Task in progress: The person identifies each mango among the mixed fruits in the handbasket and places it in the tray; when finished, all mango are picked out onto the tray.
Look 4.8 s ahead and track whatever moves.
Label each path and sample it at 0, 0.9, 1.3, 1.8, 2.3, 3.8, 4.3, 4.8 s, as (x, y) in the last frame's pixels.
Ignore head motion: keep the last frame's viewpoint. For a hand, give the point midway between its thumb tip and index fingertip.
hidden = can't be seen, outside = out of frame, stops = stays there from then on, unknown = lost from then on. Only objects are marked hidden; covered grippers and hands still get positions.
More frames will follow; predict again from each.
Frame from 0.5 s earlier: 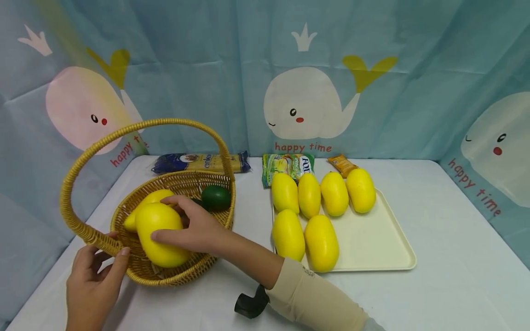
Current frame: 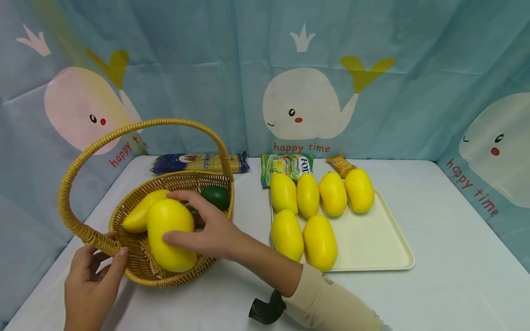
yellow mango: (171, 235) (220, 242) (241, 237) (277, 231) (297, 228) (356, 224) (351, 236) (352, 238)
right hand: (159, 216) (210, 223) (235, 217) (272, 213) (296, 210) (348, 208) (341, 222) (342, 222)

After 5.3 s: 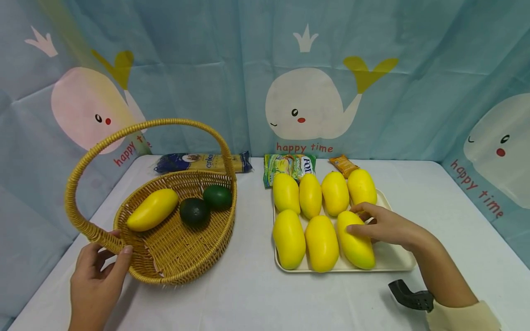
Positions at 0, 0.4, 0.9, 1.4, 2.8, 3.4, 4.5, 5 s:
yellow mango: (153, 210) (153, 210) (153, 210) (153, 210) (151, 209) (154, 221) (168, 243) (165, 239)
right hand: (345, 224) (341, 224) (344, 221) (320, 211) (136, 228) (126, 231) (138, 241) (140, 233)

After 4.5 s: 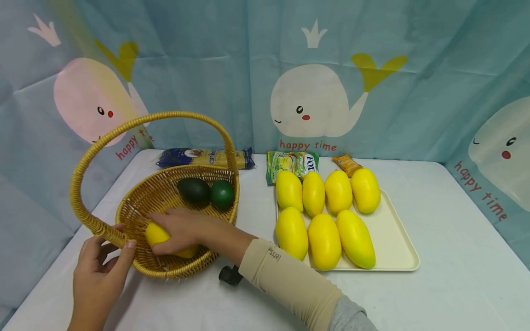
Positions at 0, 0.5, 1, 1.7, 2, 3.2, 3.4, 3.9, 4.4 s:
yellow mango: (170, 238) (168, 234) (170, 234) (181, 231) (186, 229) (224, 226) (237, 224) (274, 223) (300, 219)
right hand: (140, 236) (143, 228) (146, 225) (163, 221) (166, 219) (209, 214) (223, 210) (258, 203) (287, 197)

